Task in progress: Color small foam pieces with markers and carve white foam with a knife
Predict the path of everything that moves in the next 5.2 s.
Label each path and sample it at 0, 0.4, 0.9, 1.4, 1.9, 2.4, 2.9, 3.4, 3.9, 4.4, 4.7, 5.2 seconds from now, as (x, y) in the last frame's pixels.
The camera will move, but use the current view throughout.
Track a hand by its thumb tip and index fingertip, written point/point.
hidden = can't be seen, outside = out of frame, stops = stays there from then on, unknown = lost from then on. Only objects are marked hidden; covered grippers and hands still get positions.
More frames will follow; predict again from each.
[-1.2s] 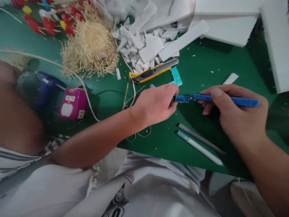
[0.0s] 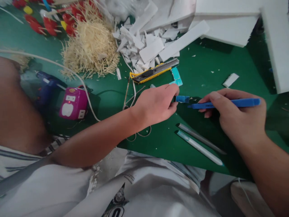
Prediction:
blue marker: (224, 104) (223, 101) (223, 105) (220, 104) (218, 102) (220, 105) (218, 106) (216, 103) (218, 102) (218, 105) (218, 102) (217, 102)
right hand: (203, 92)/(199, 101) (204, 91)/(200, 97) (201, 93)/(197, 101) (201, 92)/(196, 101) (200, 92)/(196, 98) (199, 93)/(195, 102) (198, 93)/(195, 102) (197, 95)/(194, 100) (198, 94)/(195, 97) (198, 94)/(194, 100) (198, 94)/(195, 97) (198, 95)/(195, 98)

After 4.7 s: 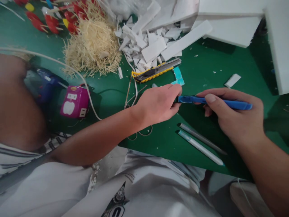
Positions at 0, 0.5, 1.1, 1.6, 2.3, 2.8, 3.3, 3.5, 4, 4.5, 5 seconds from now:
blue marker: (220, 102) (219, 102) (222, 103) (224, 103) (220, 103) (222, 104) (223, 102) (231, 103) (234, 100) (232, 102) (230, 101)
left hand: (174, 102)/(174, 97) (173, 103)/(174, 98) (174, 103)/(174, 98) (173, 103)/(174, 98) (174, 102)/(174, 99) (174, 102)/(175, 98) (174, 102)/(175, 99) (173, 101)/(177, 96) (182, 109)/(174, 96) (173, 103)/(171, 93) (172, 103)/(172, 98)
right hand: (200, 94)/(197, 97) (200, 95)/(197, 98) (202, 94)/(198, 99) (203, 92)/(199, 97) (200, 96)/(196, 100) (201, 94)/(197, 100) (204, 94)/(199, 100) (210, 92)/(203, 99) (215, 89)/(207, 95) (215, 90)/(206, 96) (211, 91)/(203, 97)

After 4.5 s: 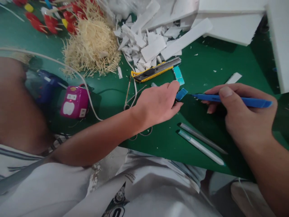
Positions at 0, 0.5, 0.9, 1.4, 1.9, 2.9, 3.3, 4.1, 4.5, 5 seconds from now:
blue marker: (233, 101) (231, 100) (227, 102) (226, 100) (228, 101) (288, 77) (260, 72) (247, 80) (255, 85) (259, 93)
small blue foam rectangle: (182, 95) (182, 98) (183, 98) (182, 98) (183, 98) (191, 80) stops
small white foam piece: (234, 79) (234, 79) (234, 79) (234, 79) (234, 79) (234, 79) (234, 79) (204, 103) stops
small white foam piece: (233, 91) (233, 91) (233, 91) (233, 91) (233, 91) (233, 91) (233, 91) (220, 106) (224, 106) (224, 106)
left hand: (173, 103)/(171, 93) (172, 102)/(172, 97) (172, 102)/(173, 97) (172, 102)/(173, 97) (172, 102)/(173, 97) (181, 106)/(183, 90) (179, 106)/(183, 91) (181, 106)/(176, 104) (181, 109)/(177, 106) (172, 84)/(165, 89)
right hand: (215, 89)/(207, 95) (211, 91)/(204, 96) (206, 91)/(201, 98) (209, 92)/(203, 97) (210, 92)/(203, 97) (274, 66)/(265, 46) (227, 86)/(232, 67) (213, 94)/(221, 69) (218, 93)/(226, 75) (226, 88)/(223, 85)

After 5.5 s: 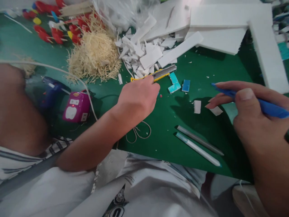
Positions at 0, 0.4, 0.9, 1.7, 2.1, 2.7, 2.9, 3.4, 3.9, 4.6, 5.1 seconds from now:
blue marker: (249, 101) (241, 105) (234, 109) (232, 114) (241, 111) (209, 134) (206, 133) stops
translucent blue marker cap: hidden hidden (172, 90) (192, 105) (197, 102) (191, 113) (190, 115) (187, 120) stops
white marker with teal end: (199, 150) (199, 150) (199, 150) (199, 150) (199, 150) (199, 150) (199, 150) (198, 155) (208, 113) (201, 118) (216, 114)
translucent teal marker cap: (182, 137) (182, 137) (182, 137) (182, 137) (182, 137) (182, 137) (182, 137) (183, 125) (185, 111) (194, 114) (193, 113)
left hand: (151, 94)/(151, 97) (156, 93)/(156, 90) (170, 93)/(173, 92) (191, 104)/(183, 102) (193, 101)/(185, 100) (184, 126)/(180, 126) (180, 131)/(177, 127) (185, 135)/(175, 141) (187, 111)/(187, 113) (193, 115)/(190, 116) (191, 115)/(188, 118)
right hand: (231, 87)/(214, 88) (231, 91)/(209, 91) (218, 104)/(205, 97) (215, 111)/(209, 101) (265, 104)/(239, 78) (276, 91)/(248, 77) (253, 85)/(240, 76) (237, 88)/(231, 78) (271, 82)/(234, 87) (193, 117)/(187, 115) (199, 109)/(202, 114)

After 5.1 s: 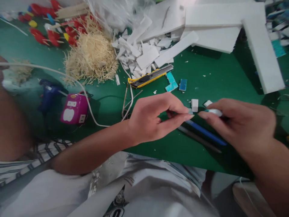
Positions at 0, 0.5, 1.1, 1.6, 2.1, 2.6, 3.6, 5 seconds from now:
white marker with teal end: (214, 113) (214, 102) (221, 95) (250, 103) (233, 105) (235, 107) (221, 106) (221, 105)
small white foam piece: (195, 105) (195, 105) (190, 108) (184, 105) (182, 104) stops
small white foam piece: (208, 104) (208, 104) (207, 106) (201, 107) (202, 102) (203, 98) hidden hidden
left hand: (188, 114)/(185, 116) (160, 98)/(159, 102) (182, 109)/(180, 106) (172, 104)/(171, 107) stops
right hand: (196, 108)/(200, 113) (191, 107)/(203, 102) (211, 99)/(218, 67) (216, 97)/(221, 91) (215, 87)/(201, 95) (204, 95)/(204, 97) (193, 97)/(199, 104) (194, 98)/(198, 103)

